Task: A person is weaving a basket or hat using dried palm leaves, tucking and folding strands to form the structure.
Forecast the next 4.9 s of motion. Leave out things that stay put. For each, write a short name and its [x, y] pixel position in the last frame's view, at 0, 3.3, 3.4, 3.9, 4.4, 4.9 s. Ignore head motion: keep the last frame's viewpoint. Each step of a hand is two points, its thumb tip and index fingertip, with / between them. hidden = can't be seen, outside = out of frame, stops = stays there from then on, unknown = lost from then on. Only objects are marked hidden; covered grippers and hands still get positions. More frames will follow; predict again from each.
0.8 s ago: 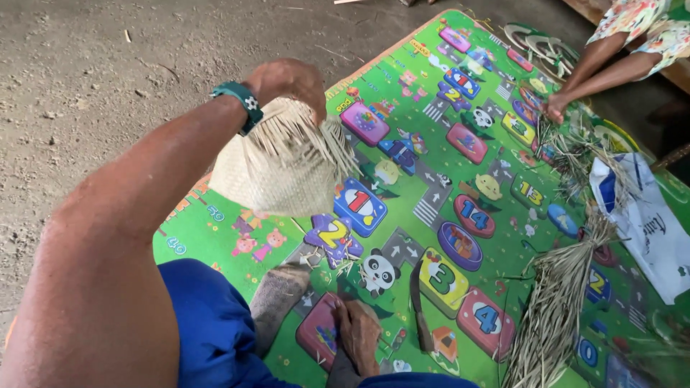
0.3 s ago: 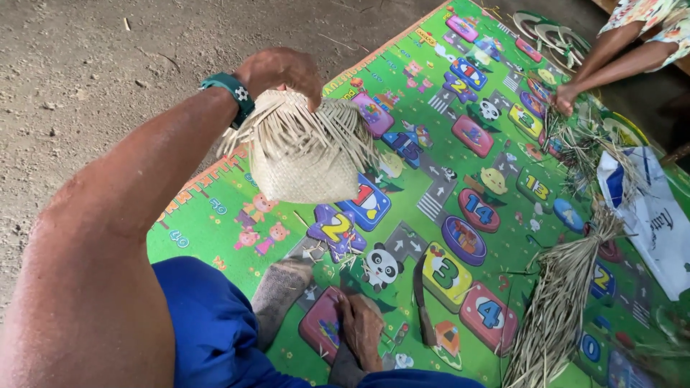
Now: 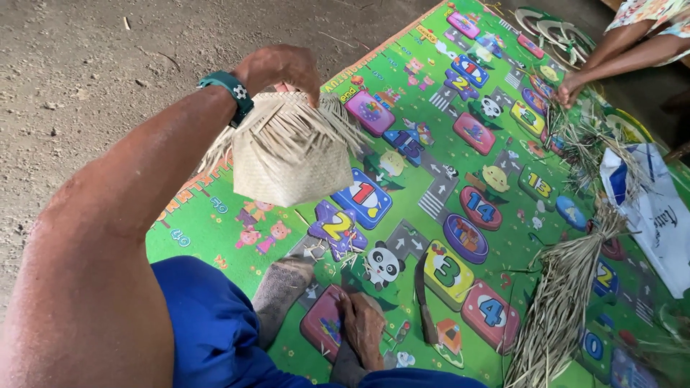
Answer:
woven palm-leaf basket: [289, 149] [346, 121] [345, 121] [346, 130] [340, 133] [335, 187]
left hand: [315, 106]/[316, 90] [348, 67]/[349, 66] [349, 66]/[349, 65] [348, 46]/[342, 65] [348, 59]/[337, 67] [328, 130]/[326, 142]

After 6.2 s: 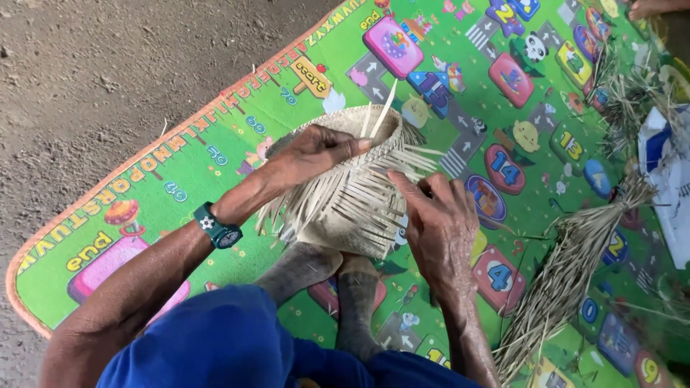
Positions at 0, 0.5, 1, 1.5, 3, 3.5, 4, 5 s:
woven palm-leaf basket: [347, 181] [350, 186] [347, 181] [351, 173] [353, 189] [354, 190] [359, 195] [355, 200]
thin wooden weaving stick: [474, 216] [477, 217] [462, 211] [460, 197] [435, 191] [425, 194] [415, 196] [421, 203]
left hand: [364, 149]/[365, 161] [367, 151]/[366, 165] [366, 146]/[358, 165] [365, 173]/[367, 167] [371, 157]/[375, 159] [377, 157]/[378, 162] [351, 161]/[354, 150] [318, 163]/[329, 150]
right hand: [415, 194]/[391, 176] [417, 194]/[391, 174] [419, 202]/[392, 173] [425, 181]/[394, 164] [395, 181]/[390, 178] [389, 179]/[383, 174] [378, 195]/[373, 184] [382, 200]/[378, 187]

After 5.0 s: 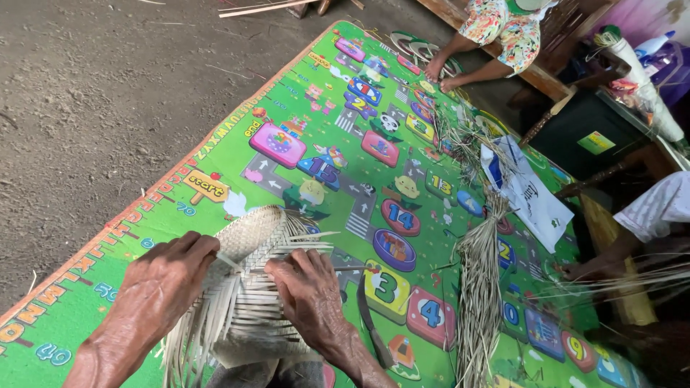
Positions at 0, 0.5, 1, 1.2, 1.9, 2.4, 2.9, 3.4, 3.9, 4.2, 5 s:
woven palm-leaf basket: [250, 289] [249, 280] [232, 281] [230, 283] [228, 288] [229, 285] [226, 286] stops
thin wooden weaving stick: [313, 269] hidden hidden hidden [293, 279] stops
left hand: [203, 265]/[211, 249] [206, 281]/[207, 267] [201, 281]/[208, 276] [201, 286]/[208, 283] [205, 295]/[208, 303] [204, 285]/[214, 269] [210, 298]/[217, 297] [204, 296]/[197, 308] [208, 301]/[192, 316] [211, 300]/[197, 318] [210, 302]/[200, 316]
right hand: [276, 279]/[268, 269] [269, 279]/[264, 269] [253, 284]/[251, 283] [254, 283]/[251, 283] [249, 291]/[249, 286] [252, 295]/[253, 290] [252, 294]/[255, 290] [244, 294]/[251, 289] [239, 299]/[255, 290] [243, 298]/[260, 291] [238, 301]/[261, 290]

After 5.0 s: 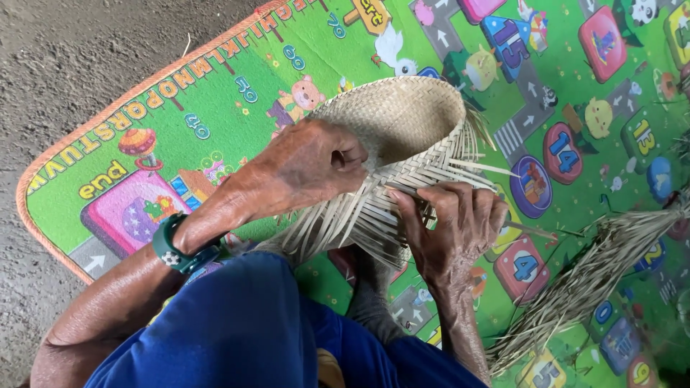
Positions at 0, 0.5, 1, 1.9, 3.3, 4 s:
woven palm-leaf basket: [383, 164] [386, 164] [390, 167] [382, 168] [397, 169] [397, 173]
thin wooden weaving stick: [469, 212] [460, 210] [461, 205] hidden [442, 201] [444, 209]
left hand: [361, 172]/[346, 183] [364, 171]/[355, 183] [368, 180]/[360, 178] [364, 170]/[373, 159] [407, 193]/[405, 185] [391, 204]/[386, 189]
right hand: [391, 189]/[421, 194] [390, 188]/[421, 193] [392, 193]/[440, 193] [419, 198]/[446, 191] [443, 195]/[440, 199] [415, 203]/[419, 206]

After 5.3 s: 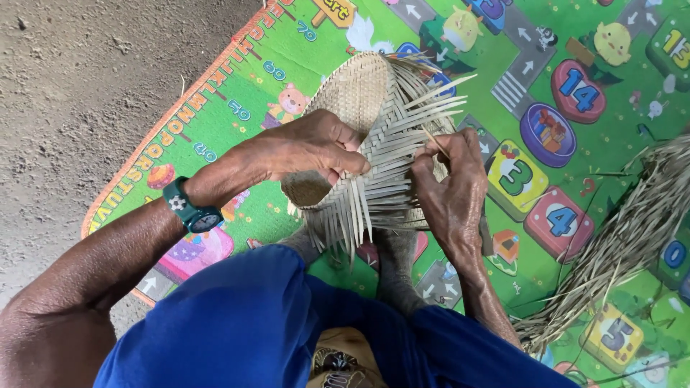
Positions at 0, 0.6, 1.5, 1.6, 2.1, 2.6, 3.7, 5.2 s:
woven palm-leaf basket: [364, 142] [369, 138] [356, 138] [355, 137] [354, 145] [351, 145] [344, 143] [351, 145]
thin wooden weaving stick: [447, 154] [478, 137] [457, 166] [456, 165] [445, 157] [450, 160] [461, 176] [488, 159]
left hand: [365, 173]/[355, 157] [355, 150]/[351, 159] [335, 167]/[359, 124] [336, 166]/[360, 122] [349, 163]/[361, 127] [345, 146]/[356, 140] [353, 136]/[369, 123] [354, 160]/[376, 108]
right hand: [429, 155]/[425, 152] [473, 146]/[479, 131] [410, 176]/[376, 152] [412, 177]/[377, 152] [397, 157]/[396, 142] [403, 159]/[406, 153] [417, 177]/[386, 151] [420, 156]/[390, 146]

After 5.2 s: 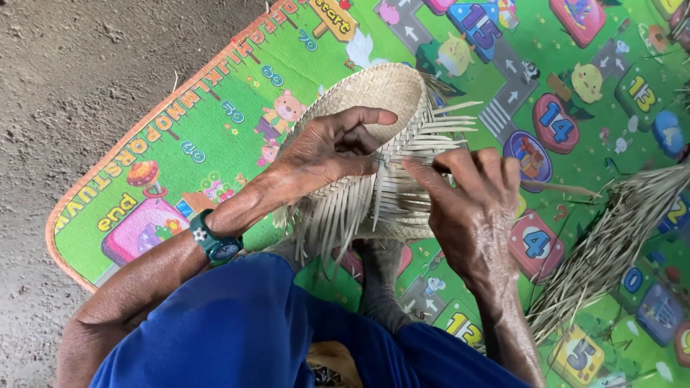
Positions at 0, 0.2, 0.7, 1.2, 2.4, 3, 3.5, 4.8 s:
woven palm-leaf basket: [369, 156] [369, 159] [369, 160] [385, 158] [379, 161] [370, 155] stops
thin wooden weaving stick: [501, 179] [486, 161] [471, 174] [465, 177] [449, 183] [438, 178] [434, 178] [422, 186]
left hand: [370, 172]/[394, 123] [371, 176]/[395, 128] [381, 173]/[405, 131] [393, 149]/[401, 139] [363, 141]/[364, 140] [349, 148]/[359, 144] [359, 165]/[336, 163] [337, 194]/[326, 178]
right hand: [435, 172]/[408, 160] [427, 178]/[404, 165] [419, 170]/[419, 165] [412, 153]/[419, 151] [395, 158]/[396, 154] [388, 160]/[385, 158] [383, 167]/[380, 165] [376, 183]/[387, 179]

